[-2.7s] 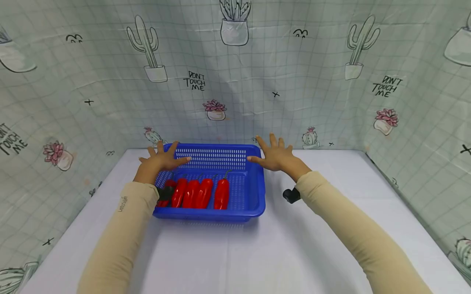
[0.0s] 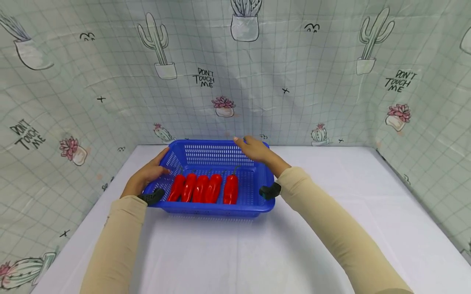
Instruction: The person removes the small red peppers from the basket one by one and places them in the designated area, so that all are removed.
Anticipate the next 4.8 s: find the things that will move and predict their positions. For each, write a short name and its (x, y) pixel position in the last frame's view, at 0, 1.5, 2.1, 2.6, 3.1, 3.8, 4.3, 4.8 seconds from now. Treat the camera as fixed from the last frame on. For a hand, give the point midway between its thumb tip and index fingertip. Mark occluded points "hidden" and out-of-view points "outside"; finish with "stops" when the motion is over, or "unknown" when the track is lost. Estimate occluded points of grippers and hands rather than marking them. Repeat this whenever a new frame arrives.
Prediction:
small red pepper: (231, 189) (214, 192) (211, 190) (213, 189) (218, 174) (239, 164) stops
right hand: (241, 138) (213, 175) (210, 179) (211, 173) (219, 156) (234, 152) stops

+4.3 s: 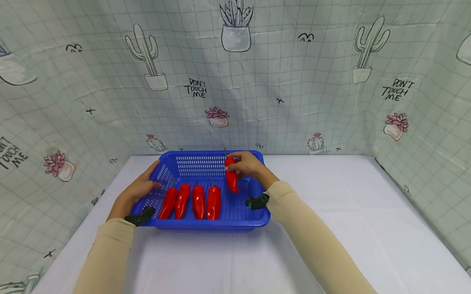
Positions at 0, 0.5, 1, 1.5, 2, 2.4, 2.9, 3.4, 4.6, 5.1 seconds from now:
small red pepper: (231, 175) (232, 175) (244, 162) (257, 159) (267, 161) (278, 163) (278, 179) (283, 188) stops
right hand: (229, 163) (229, 161) (243, 149) (257, 145) (267, 146) (278, 149) (279, 166) (280, 174) (318, 173) (321, 158)

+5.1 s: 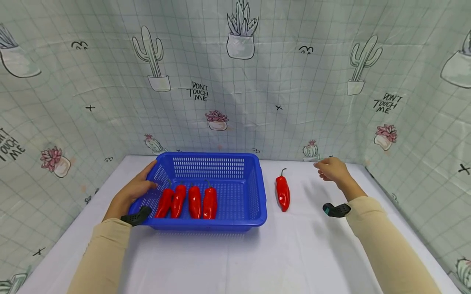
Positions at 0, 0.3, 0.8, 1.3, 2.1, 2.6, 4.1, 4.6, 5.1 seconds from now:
small red pepper: (210, 203) (210, 203) (210, 203) (210, 203) (210, 203) (210, 203) (209, 209) (212, 193) (211, 188)
right hand: (316, 164) (295, 154) (273, 146) (254, 146) (220, 157) (212, 167) (205, 197) (205, 181) (208, 174)

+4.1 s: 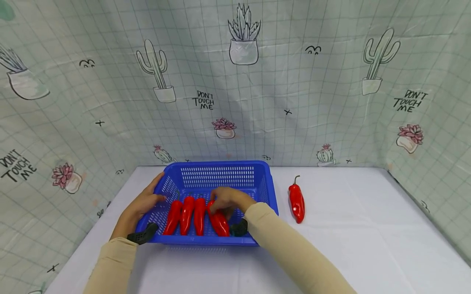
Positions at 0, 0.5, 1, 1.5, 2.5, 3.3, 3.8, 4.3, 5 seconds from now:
small red pepper: (218, 220) (220, 203) (219, 198) (213, 193) (229, 182) (248, 178) (259, 174) (277, 175) (299, 183)
right hand: (213, 207) (213, 190) (215, 184) (209, 179) (225, 167) (245, 164) (256, 160) (273, 162) (296, 169)

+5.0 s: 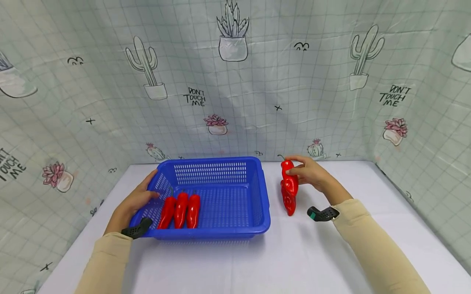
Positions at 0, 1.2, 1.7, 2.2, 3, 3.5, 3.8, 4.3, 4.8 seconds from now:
small red pepper: (290, 177) (307, 192) (305, 192) (301, 193) (300, 196) (293, 193) stops
right hand: (287, 164) (303, 179) (301, 180) (299, 180) (302, 180) (307, 169) (296, 157) (270, 148) (257, 149)

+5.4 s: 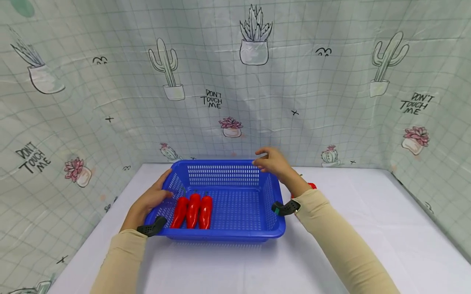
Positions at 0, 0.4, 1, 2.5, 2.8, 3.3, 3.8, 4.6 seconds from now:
small red pepper: (205, 212) (205, 212) (205, 212) (205, 212) (204, 216) (201, 214) (202, 200) (204, 201)
right hand: (255, 159) (240, 164) (227, 167) (203, 192) (197, 197) (197, 202) (200, 184) (198, 187)

